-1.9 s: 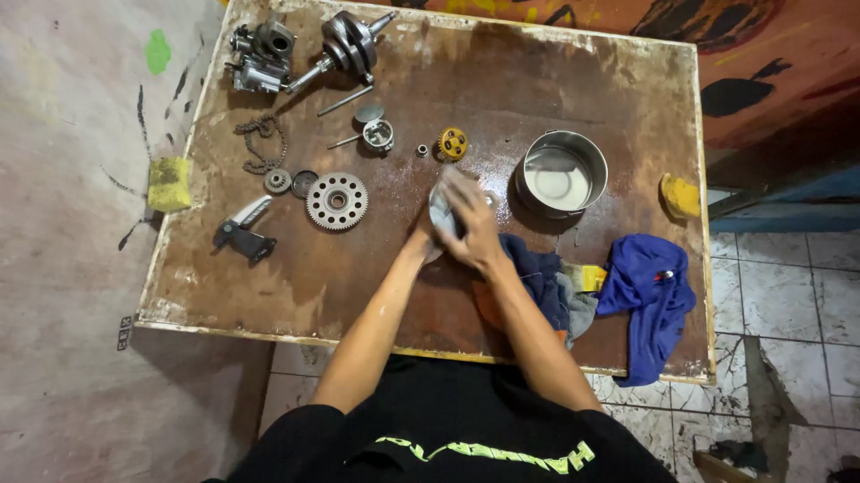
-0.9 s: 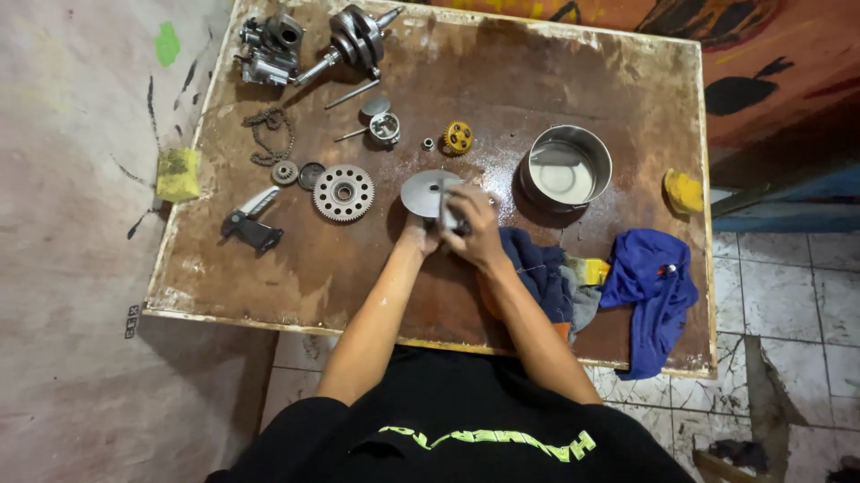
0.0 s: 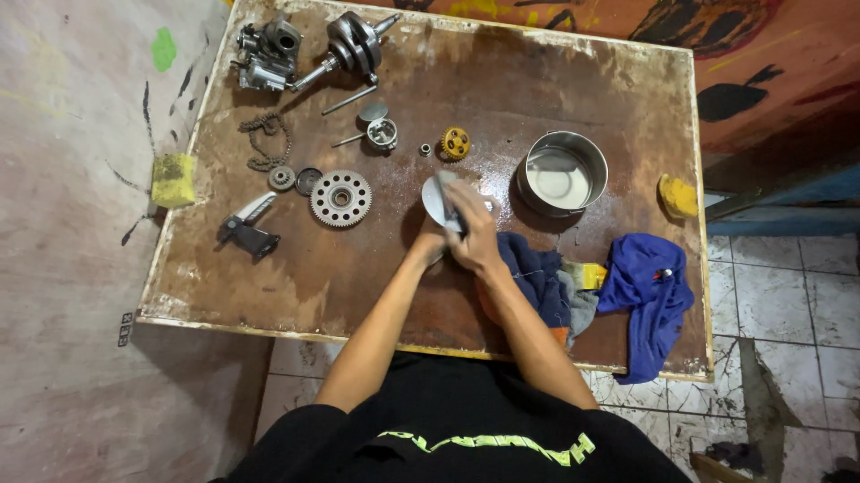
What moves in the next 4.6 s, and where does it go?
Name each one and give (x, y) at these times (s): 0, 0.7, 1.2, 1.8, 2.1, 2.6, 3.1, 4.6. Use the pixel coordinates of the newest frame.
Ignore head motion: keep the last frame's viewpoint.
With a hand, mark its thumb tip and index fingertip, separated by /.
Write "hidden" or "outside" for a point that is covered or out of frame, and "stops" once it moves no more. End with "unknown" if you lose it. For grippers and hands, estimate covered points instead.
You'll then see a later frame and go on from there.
folded grey sandpaper: (450, 200) (470, 204) (462, 208) (446, 217) (447, 215) (434, 219) (459, 208) (454, 213)
left hand: (459, 218)/(452, 193) (456, 211)/(449, 190) (422, 201)/(454, 193) (409, 203)/(439, 187) (415, 201)/(445, 188) (415, 204)/(452, 207) (440, 202)/(456, 191) (453, 211)/(455, 195)
right hand: (444, 224)/(448, 190) (456, 210)/(469, 186) (450, 220)/(464, 190) (434, 230)/(445, 203) (438, 224)/(451, 194) (435, 232)/(427, 221) (454, 214)/(460, 185) (447, 227)/(442, 200)

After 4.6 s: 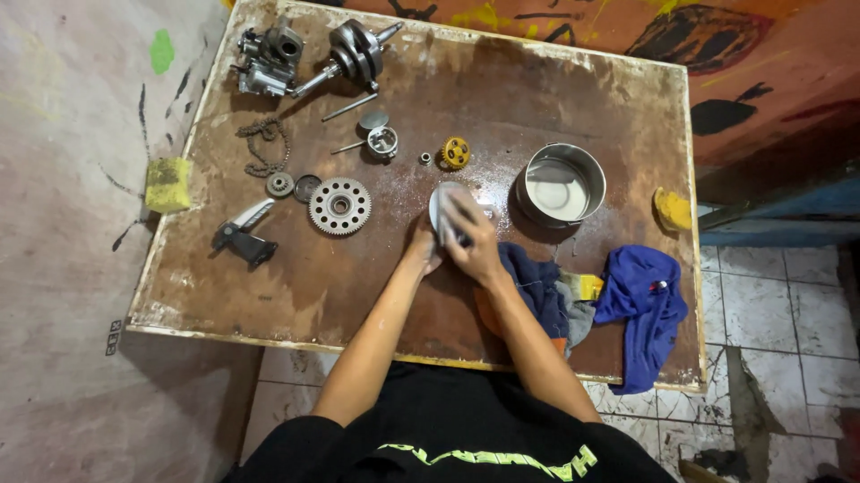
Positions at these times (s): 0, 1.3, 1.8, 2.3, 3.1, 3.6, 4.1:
right hand: (447, 230)/(442, 203) (439, 241)/(454, 203) (433, 244)/(445, 201) (447, 225)/(461, 194) (441, 239)/(437, 210) (447, 222)/(459, 188) (450, 220)/(453, 197)

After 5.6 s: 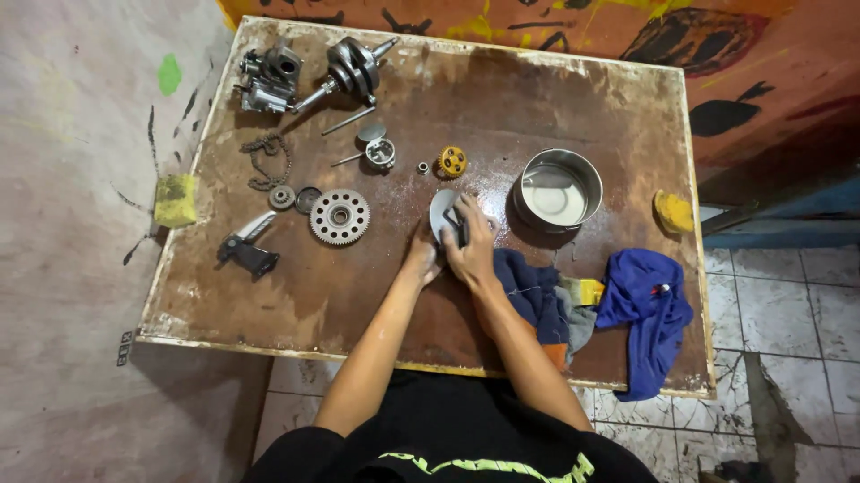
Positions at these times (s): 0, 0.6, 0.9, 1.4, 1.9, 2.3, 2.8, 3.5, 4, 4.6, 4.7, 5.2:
folded grey sandpaper: (457, 223) (449, 218) (453, 221) (450, 225) (446, 229) (436, 230) (449, 230) (453, 228) (443, 234) (441, 234) (461, 226) (455, 231)
left hand: (437, 218)/(445, 205) (435, 219)/(446, 208) (437, 220)/(448, 207) (444, 219)/(448, 204) (435, 218)/(450, 203) (437, 225)/(452, 210) (442, 221)/(455, 212) (442, 228)/(454, 210) (451, 237)/(455, 219) (442, 222)/(456, 209) (456, 228)/(461, 210) (446, 221)/(458, 207)
right hand: (443, 228)/(456, 203) (438, 236)/(446, 203) (438, 239)/(452, 206) (446, 236)/(453, 203) (433, 260)/(441, 218) (429, 273)/(431, 232) (440, 250)/(448, 218) (438, 243)/(450, 206) (433, 252)/(440, 213) (434, 261)/(437, 222) (450, 235)/(463, 204) (427, 257)/(454, 207)

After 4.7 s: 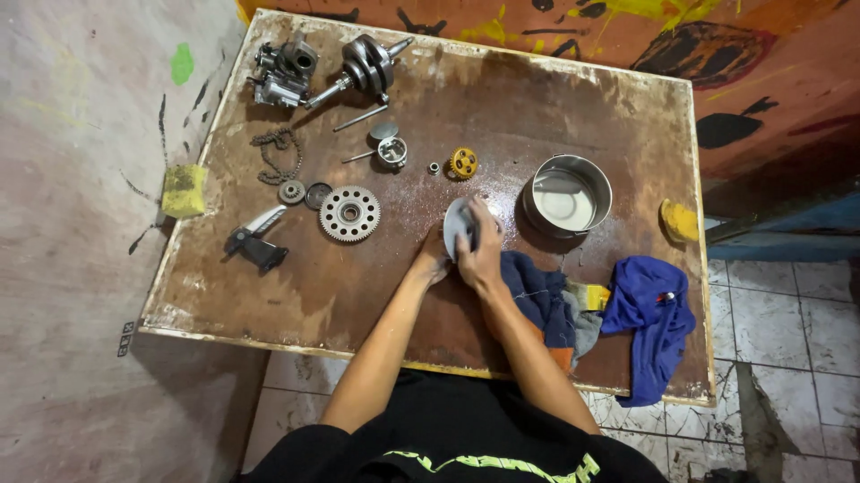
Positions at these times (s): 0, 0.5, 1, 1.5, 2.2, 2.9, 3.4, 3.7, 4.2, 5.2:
round silver metal disc: (461, 228) (456, 228) (449, 217) stops
folded grey sandpaper: (469, 225) (463, 230) (468, 221) (575, 179) (551, 183) (455, 225) (460, 214) (459, 216) (457, 223) (444, 227)
left hand: (462, 227)/(468, 210) (452, 220)/(465, 207) (448, 215)/(459, 202) (444, 215)/(455, 207) (443, 214)/(455, 206) (444, 214)/(459, 207) (447, 215)/(460, 209) (446, 214)/(460, 204) (445, 213)/(462, 209) (440, 220)/(458, 210)
right hand: (457, 234)/(471, 203) (435, 255)/(463, 205) (463, 232)/(467, 211) (574, 179)/(585, 163) (547, 201)/(556, 198) (461, 225)/(463, 208) (459, 216)/(464, 189) (458, 220)/(464, 192) (446, 249)/(462, 211) (434, 266)/(438, 226)

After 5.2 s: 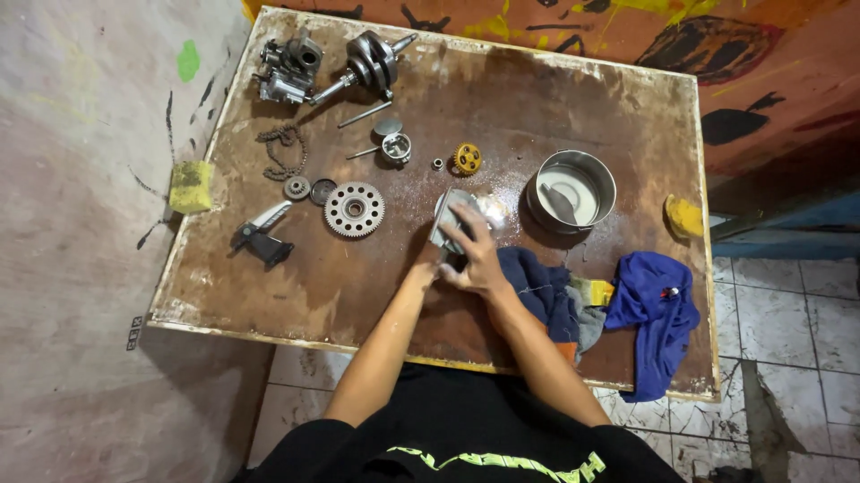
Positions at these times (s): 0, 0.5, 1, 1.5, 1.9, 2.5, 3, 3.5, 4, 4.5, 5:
folded grey sandpaper: (447, 225) (461, 221) (469, 219) (462, 226) (458, 235) (454, 234) (468, 223) (455, 232) (447, 228) (455, 227) (465, 219)
left hand: (443, 219)/(461, 209) (455, 220)/(463, 207) (449, 210)/(468, 203) (456, 216)/(469, 207) (459, 222)/(462, 207) (461, 216)/(470, 205) (455, 216)/(465, 205) (457, 213)/(469, 205) (453, 225)/(462, 209) (454, 216)/(464, 205) (446, 215)/(463, 207)
right hand: (438, 265)/(441, 224) (440, 246)/(465, 198) (447, 236)/(469, 197) (444, 253)/(448, 218) (458, 243)/(465, 206) (451, 249)/(459, 208) (449, 246)/(464, 203) (441, 261)/(445, 220) (442, 262)/(448, 218) (442, 253)/(464, 206) (454, 235)/(465, 202)

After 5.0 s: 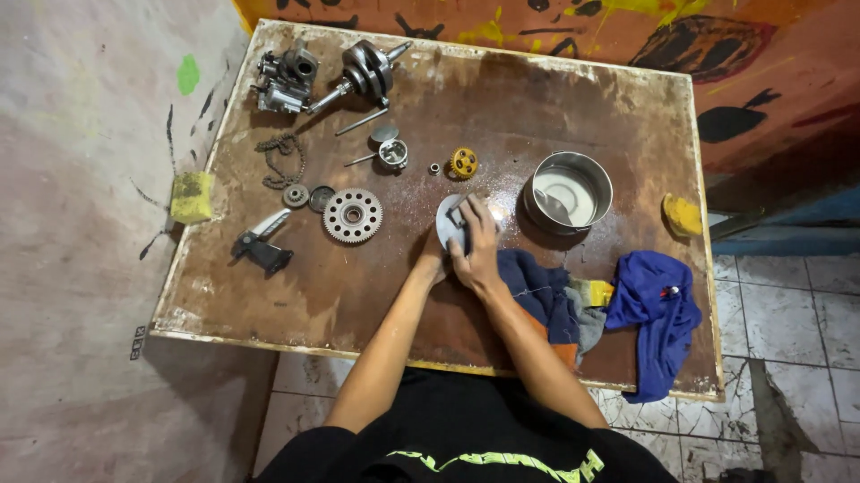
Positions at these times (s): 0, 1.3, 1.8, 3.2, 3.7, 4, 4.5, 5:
round silver metal disc: (457, 224) (454, 221) (458, 222) (437, 217) (439, 220) (450, 226) (454, 220) (457, 230)
folded grey sandpaper: (462, 221) (445, 231) (442, 227) (446, 237) (459, 227) (462, 226) (442, 235) (465, 224)
right hand: (452, 237)/(462, 205) (436, 270)/(431, 238) (439, 263)/(440, 225) (454, 242)/(452, 226) (463, 236)/(464, 224) (452, 238)/(460, 209) (432, 269)/(431, 233) (446, 246)/(467, 209)

